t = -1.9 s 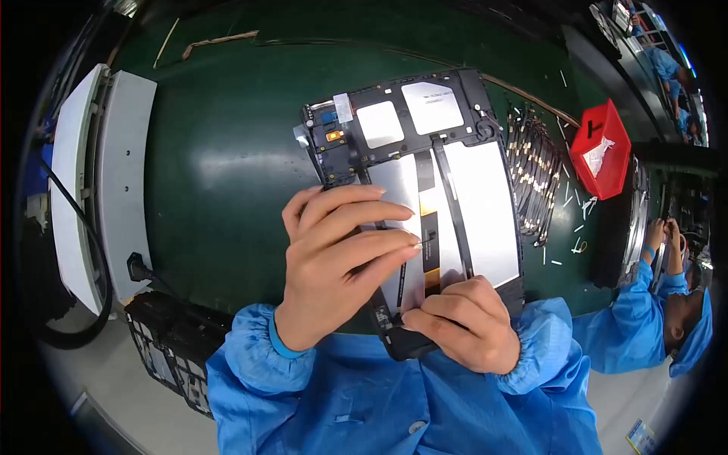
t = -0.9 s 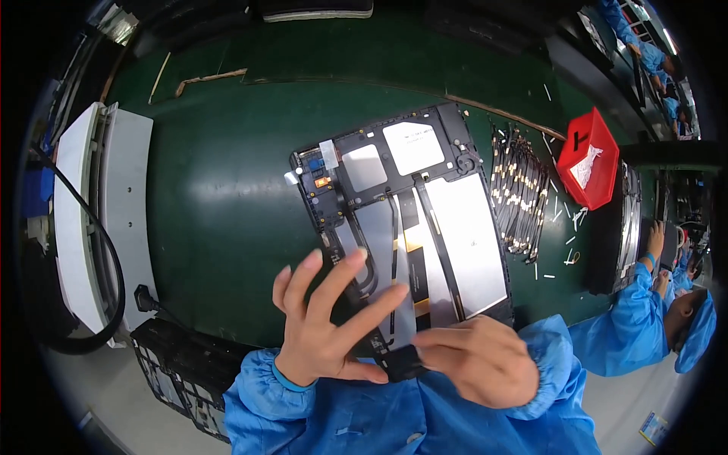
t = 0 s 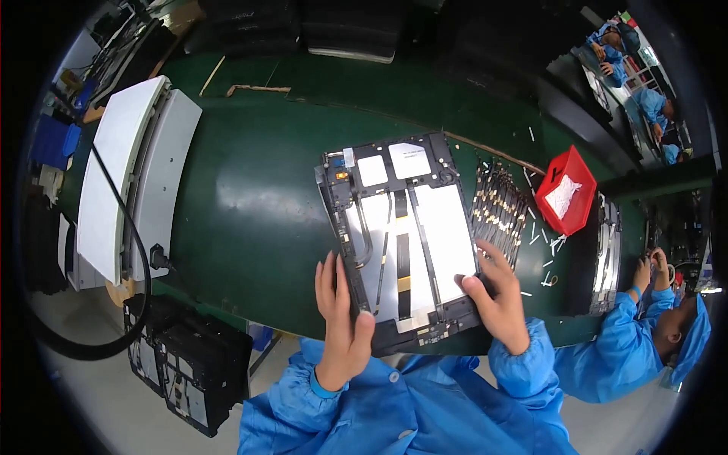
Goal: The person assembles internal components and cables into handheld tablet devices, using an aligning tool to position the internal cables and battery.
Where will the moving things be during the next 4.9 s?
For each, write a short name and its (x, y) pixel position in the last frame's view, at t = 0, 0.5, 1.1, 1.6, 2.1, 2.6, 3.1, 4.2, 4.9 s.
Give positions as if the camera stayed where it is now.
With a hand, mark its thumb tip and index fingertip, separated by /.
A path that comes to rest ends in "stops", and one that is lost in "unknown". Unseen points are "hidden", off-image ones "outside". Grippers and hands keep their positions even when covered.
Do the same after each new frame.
open tablet assembly on black pad: (400, 231) (615, 179) outside outside hidden hidden hidden hidden hidden
thin black flex cable: hidden hidden hidden hidden hidden hidden (523, 231) (443, 284) (423, 265)
flat black aligning tool: hidden hidden hidden hidden hidden hidden hidden (419, 310) (400, 308)
left hand: (370, 314)/(340, 263) (384, 308)/(325, 241) (334, 283)/(320, 261) (338, 283)/(335, 271) (334, 281)/(332, 267) (329, 291)/(326, 274) (348, 325)/(346, 309) (354, 352)/(364, 321) (367, 318)/(354, 307)
right hand: (461, 283)/(474, 252) (651, 256)/(641, 214) (643, 29)/(634, 22) unknown

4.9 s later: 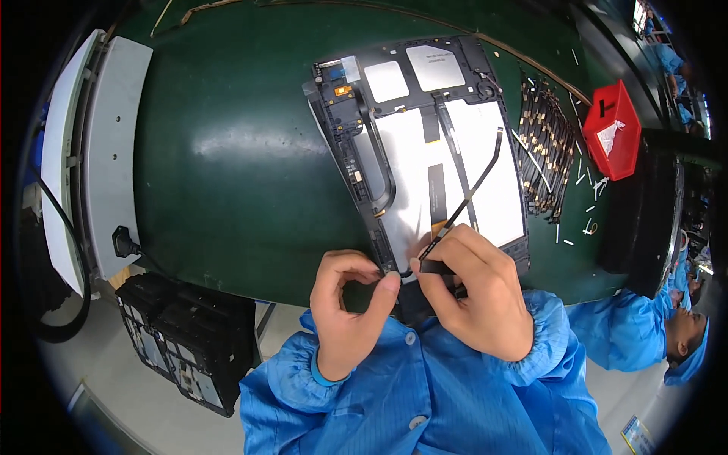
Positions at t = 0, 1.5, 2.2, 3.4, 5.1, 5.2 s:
thin black flex cable: (464, 205) (419, 193) (374, 312) (375, 288) (409, 212) (410, 211)
flat black aligning tool: (436, 267) (426, 276) (421, 291) hidden hidden hidden
left hand: (390, 279)/(371, 266) (381, 279)/(372, 272) (373, 300)/(367, 288) (381, 281)/(378, 278) (405, 203)/(407, 196) (405, 203)/(407, 196)
right hand: (427, 277)/(429, 259) (421, 285)/(417, 266) (401, 298)/(407, 280) (637, 153)/(641, 145) (432, 299)/(415, 275) (431, 299)/(416, 277)

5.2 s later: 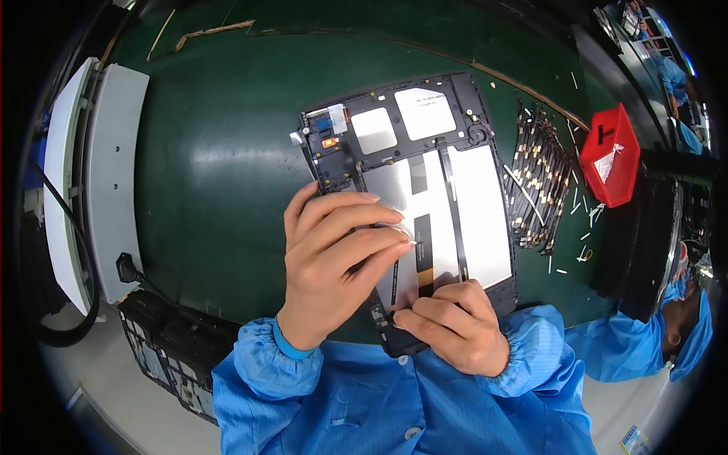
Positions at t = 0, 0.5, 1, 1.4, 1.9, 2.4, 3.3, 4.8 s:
open tablet assembly on black pad: (412, 200) (411, 202) (411, 197) (412, 200) (417, 214) (460, 194) hidden hidden
thin black flex cable: (399, 253) (399, 252) (399, 230) (401, 238) (396, 242) (432, 239) hidden hidden
left hand: (395, 246)/(396, 241) (396, 246)/(391, 245) (400, 342)/(387, 264) (409, 260)/(395, 203) (342, 282)/(300, 226) (417, 402)/(370, 295) (317, 269)/(297, 240) (375, 340)/(372, 319)
right hand: (419, 334)/(404, 315) (416, 330)/(404, 314) (415, 330)/(410, 316) (402, 357)/(410, 288) (473, 297)/(519, 233) (560, 275)/(567, 207) unknown

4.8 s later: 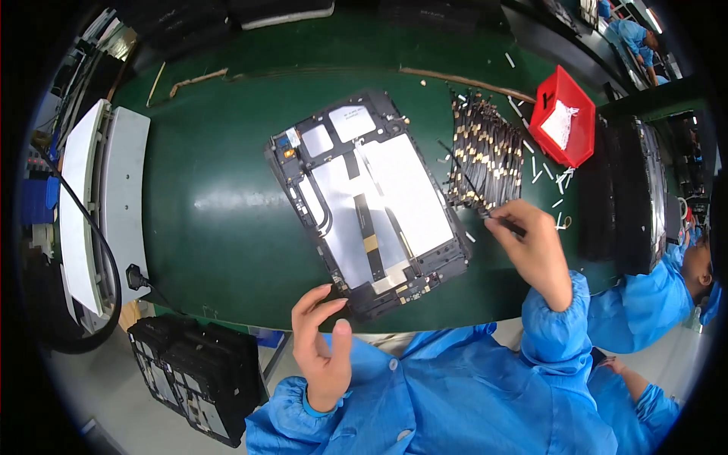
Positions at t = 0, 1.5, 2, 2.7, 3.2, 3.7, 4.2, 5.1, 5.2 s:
thin black flex cable: (466, 180) (384, 225) (360, 214) (368, 217) (353, 306) (351, 299) (335, 281) (352, 268) (352, 267)
flat black aligning tool: (512, 227) (374, 279) (369, 277) (369, 279) (371, 297) (388, 302) (395, 292) (407, 273) (408, 274)
left hand: (348, 323)/(343, 302) (341, 283)/(328, 269) (336, 285)/(329, 269) (345, 285)/(331, 268) (348, 319)/(343, 302) (352, 314)/(346, 296) (339, 292)/(335, 291) (340, 271)/(335, 252) (341, 270)/(336, 256)
right hand: (494, 225)/(497, 217) (372, 286)/(368, 272) (372, 283)/(365, 273) (372, 281)/(365, 273) (356, 297)/(360, 275) (376, 310)/(349, 284) (596, 136)/(596, 125) (392, 292)/(373, 274) (392, 295)/(373, 274)

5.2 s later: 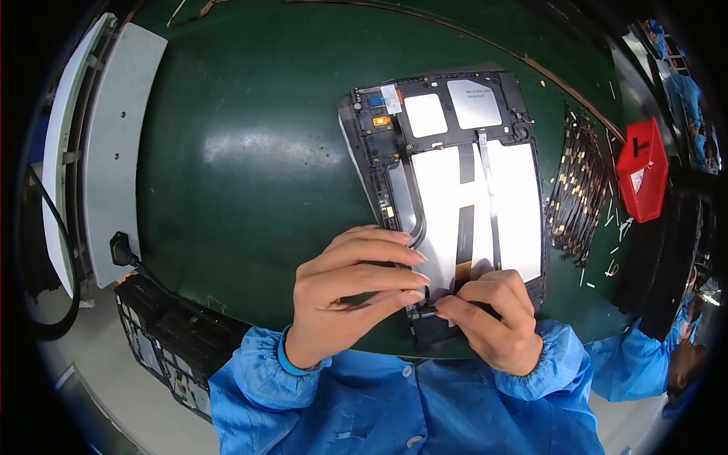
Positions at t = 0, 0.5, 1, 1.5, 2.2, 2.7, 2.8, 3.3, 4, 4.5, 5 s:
open tablet assembly on black pad: (453, 196) (447, 197) (448, 197) (447, 197) (452, 198) (457, 205) (457, 205) (458, 217) (591, 202) hidden hidden
thin black flex cable: (425, 291) (430, 257) (429, 255) (430, 257) (434, 232) (435, 238) (434, 231) (429, 232) (538, 220) hidden hidden
left hand: (419, 299)/(417, 280) (433, 250)/(439, 239) (427, 246)/(435, 239) (426, 247)/(434, 240) (438, 244)/(429, 217) (447, 259)/(433, 194) (427, 238)/(432, 190) (408, 302)/(363, 236) (485, 438)/(412, 233) (439, 117)/(408, 64) (447, 125)/(432, 79)
right hand: (457, 323)/(446, 301) (453, 330)/(441, 305) (452, 328)/(438, 306) (450, 325)/(437, 305) (451, 322)/(441, 304) (453, 331)/(459, 292) (435, 341)/(448, 282) (513, 268)/(546, 226) (600, 254)/(608, 191) unknown

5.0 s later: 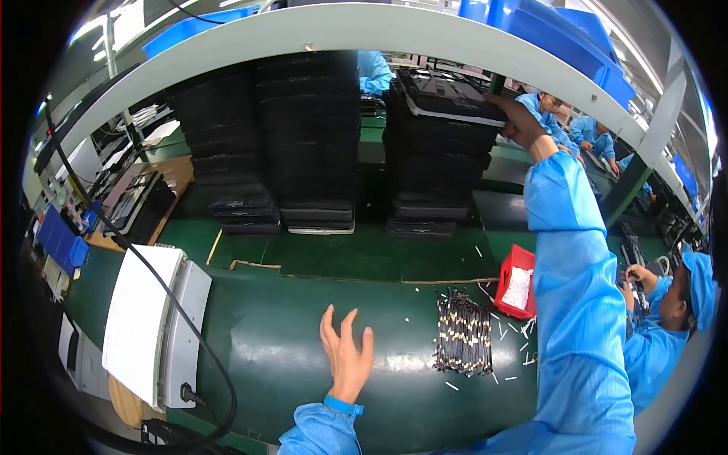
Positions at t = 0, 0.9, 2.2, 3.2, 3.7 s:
open tablet assembly on black pad: (449, 97) (493, 127) hidden hidden hidden
stack of open tablet assemblies: (581, 313) (581, 313) (586, 305) (395, 388) (378, 380)
left hand: (368, 333)/(355, 313) (368, 342)/(366, 328) (598, 335)/(551, 310) outside/(350, 448) (324, 454)/(344, 434)
right hand: (487, 96)/(488, 106) (648, 279)/(632, 262) (609, 325)/(601, 320) (479, 396)/(452, 381) (471, 362)/(478, 359)

